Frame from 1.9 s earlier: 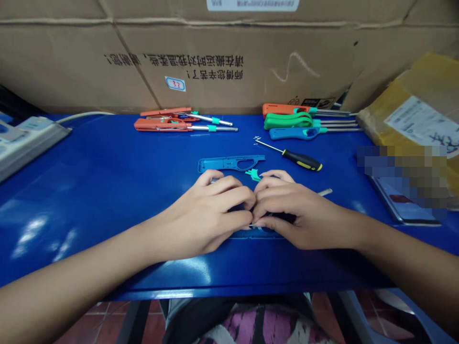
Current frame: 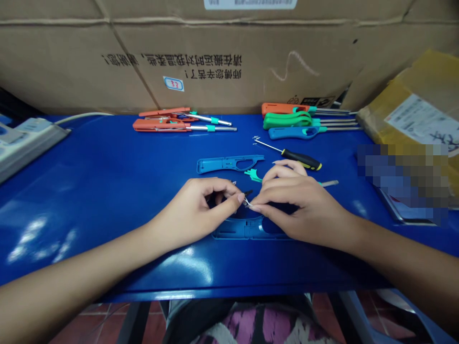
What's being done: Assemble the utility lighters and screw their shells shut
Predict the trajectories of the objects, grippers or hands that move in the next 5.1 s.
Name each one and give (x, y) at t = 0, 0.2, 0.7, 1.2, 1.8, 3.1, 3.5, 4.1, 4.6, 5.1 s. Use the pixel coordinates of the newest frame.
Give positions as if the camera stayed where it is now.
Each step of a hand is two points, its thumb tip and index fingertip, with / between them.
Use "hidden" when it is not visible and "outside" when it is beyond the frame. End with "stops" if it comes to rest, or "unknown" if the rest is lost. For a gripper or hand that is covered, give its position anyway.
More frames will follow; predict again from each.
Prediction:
blue lighter shell half: (247, 228) (247, 228) (247, 228) (247, 228) (247, 228) (247, 228) (247, 228) (252, 236) (245, 219) (242, 215)
metal lighter nozzle with wires and igniter: (280, 197) (280, 196) (281, 195) (280, 201) (280, 200) (281, 201) (283, 201) (295, 196) (307, 196) (305, 194)
left hand: (246, 197)/(243, 207) (250, 200)/(244, 208) (244, 207)/(254, 189) (245, 207)/(250, 204) (245, 209)/(244, 209) (243, 208)/(240, 210) (243, 203)/(243, 207) (240, 246)/(241, 222) (235, 234)/(238, 215) (230, 228)/(233, 206)
right hand: (255, 206)/(256, 216) (255, 204)/(255, 215) (261, 205)/(259, 213) (260, 210)/(257, 221) (259, 208)/(258, 217) (262, 201)/(260, 209) (262, 200)/(262, 206) (276, 202)/(278, 199) (290, 197)/(294, 193) (268, 176)/(270, 181)

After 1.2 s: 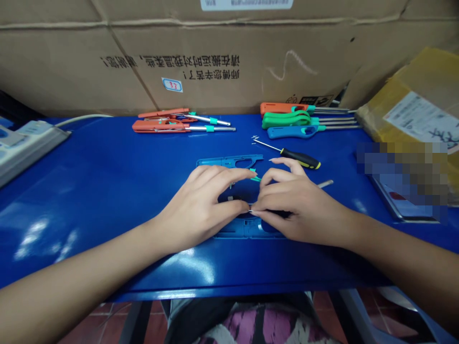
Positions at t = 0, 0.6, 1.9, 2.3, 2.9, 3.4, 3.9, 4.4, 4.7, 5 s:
blue lighter shell half: (247, 227) (247, 227) (247, 227) (247, 227) (251, 235) (244, 219) (241, 214) (245, 216) stops
green plastic trigger: (254, 176) (254, 176) (254, 176) (254, 176) (254, 176) (254, 176) (253, 168) (240, 194) (236, 201) (239, 199)
metal lighter nozzle with wires and igniter: (278, 200) (278, 199) (279, 201) (281, 201) (293, 195) (305, 195) stops
left hand: (243, 207)/(249, 204) (243, 209)/(242, 208) (242, 207)/(239, 210) (242, 202)/(242, 206) (239, 246)/(240, 221) (234, 234)/(237, 215) (229, 227)/(232, 205) (243, 207)/(249, 186) (247, 212)/(245, 197) (249, 211)/(247, 186)
right hand: (259, 210)/(256, 221) (257, 208)/(256, 216) (261, 200)/(259, 209) (260, 199)/(261, 206) (275, 202)/(277, 198) (289, 196)/(292, 192) (267, 175)/(268, 181) (261, 201)/(261, 205) (258, 211)/(256, 212) (258, 194)/(256, 191)

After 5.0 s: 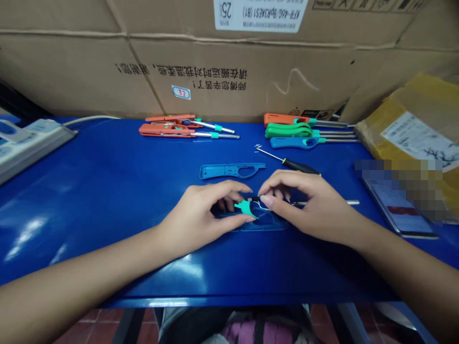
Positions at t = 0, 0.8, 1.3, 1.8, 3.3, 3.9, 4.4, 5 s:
green plastic trigger: (245, 207) (298, 159) (304, 153) (279, 199) (264, 211) (261, 214) stops
metal lighter nozzle with wires and igniter: (303, 204) (312, 203) (324, 197) (315, 221) (289, 215) (298, 223) (297, 222) (296, 220)
left hand: (252, 220)/(251, 195) (259, 201)/(269, 184) (286, 177)/(292, 179) (260, 211)/(271, 210) (250, 211)/(257, 205) (252, 212)/(256, 205) (254, 211)/(257, 198) (247, 224)/(262, 208)
right hand: (262, 203)/(260, 200) (298, 159)/(289, 153) (301, 152)/(298, 147) (279, 210)/(272, 197) (261, 219)/(253, 209) (263, 223)/(247, 216) (262, 221)/(258, 206) (263, 219)/(260, 215)

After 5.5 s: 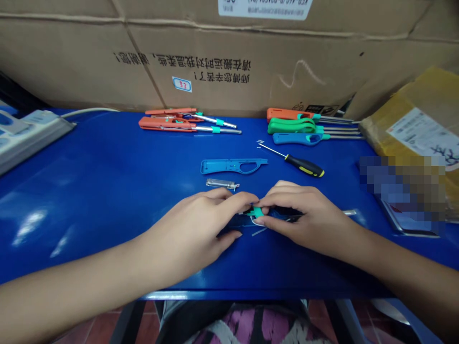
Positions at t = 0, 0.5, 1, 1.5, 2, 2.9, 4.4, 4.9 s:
blue lighter shell half: (240, 221) (243, 219) (246, 218) (246, 219) (247, 221) (251, 220) (257, 212) (257, 212)
metal lighter nozzle with wires and igniter: (294, 217) (294, 217) (292, 214) (291, 216) (291, 216) (297, 217) (311, 207) (309, 208)
left hand: (235, 228)/(257, 204) (235, 220)/(258, 200) (230, 221)/(261, 195) (234, 223)/(260, 194) (239, 227)/(263, 196) (234, 227)/(263, 203) (221, 227)/(255, 215) (225, 227)/(255, 214)
right hand: (259, 218)/(256, 215) (258, 214)/(259, 212) (262, 210)/(260, 208) (262, 214)/(259, 212) (263, 216)/(265, 217) (276, 217)/(281, 227) (297, 210)/(297, 218) (299, 211)/(300, 225)

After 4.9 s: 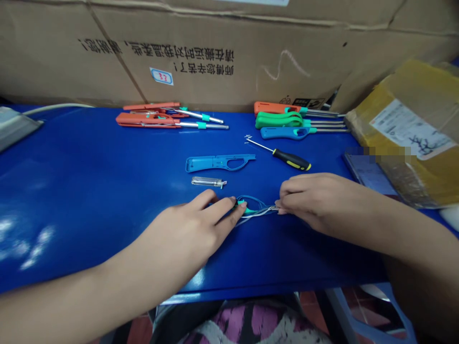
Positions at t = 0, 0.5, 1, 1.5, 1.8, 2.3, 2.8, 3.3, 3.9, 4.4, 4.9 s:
metal lighter nozzle with wires and igniter: (296, 203) (295, 204) (290, 206) (288, 208) (287, 210) (285, 208) (286, 209) (286, 207) stops
left hand: (212, 226)/(243, 212) (211, 225)/(242, 210) (215, 224)/(244, 208) (242, 235)/(246, 203) (240, 223)/(246, 208) (240, 223)/(246, 209) (239, 212)/(245, 204) (240, 212)/(250, 203) (251, 226)/(247, 211) (242, 213)/(246, 214) (239, 218)/(241, 218)
right hand: (285, 206)/(287, 220) (277, 208)/(279, 214) (273, 209)/(277, 216) (261, 221)/(263, 211) (259, 217)/(263, 218) (257, 211)/(259, 218) (257, 210)/(256, 217) (258, 209)/(253, 217) (259, 210)/(254, 217) (262, 211)/(258, 218) (268, 206)/(268, 213)

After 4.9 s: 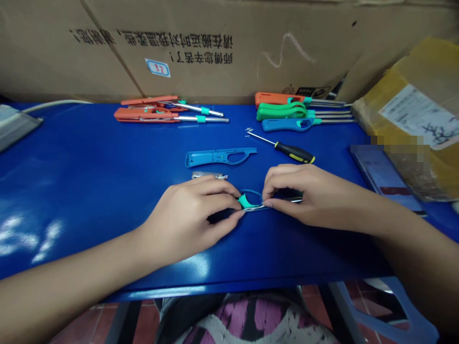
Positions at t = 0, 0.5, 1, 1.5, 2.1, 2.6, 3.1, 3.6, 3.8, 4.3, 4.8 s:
metal lighter nozzle with wires and igniter: (292, 201) (290, 200) (289, 202) (288, 200) (282, 199) (282, 199) (281, 196) (281, 197) (281, 197) (284, 193) (292, 190)
left hand: (239, 213)/(242, 212) (243, 214)/(244, 212) (241, 215)/(241, 209) (242, 214)/(244, 211) (243, 215)/(242, 214) (243, 214)/(241, 212) (246, 217)/(241, 213) (245, 207)/(246, 202) (243, 205)/(244, 204) (238, 210)/(242, 199) (237, 210)/(242, 194)
right hand: (270, 200)/(270, 207) (269, 209)/(266, 208) (264, 210)/(266, 207) (266, 210)/(266, 210) (266, 209)/(255, 206) (262, 206)/(263, 209) (259, 195)/(263, 204) (259, 189)/(264, 198) (260, 200)/(263, 203) (271, 203)/(262, 197) (271, 197)/(273, 195)

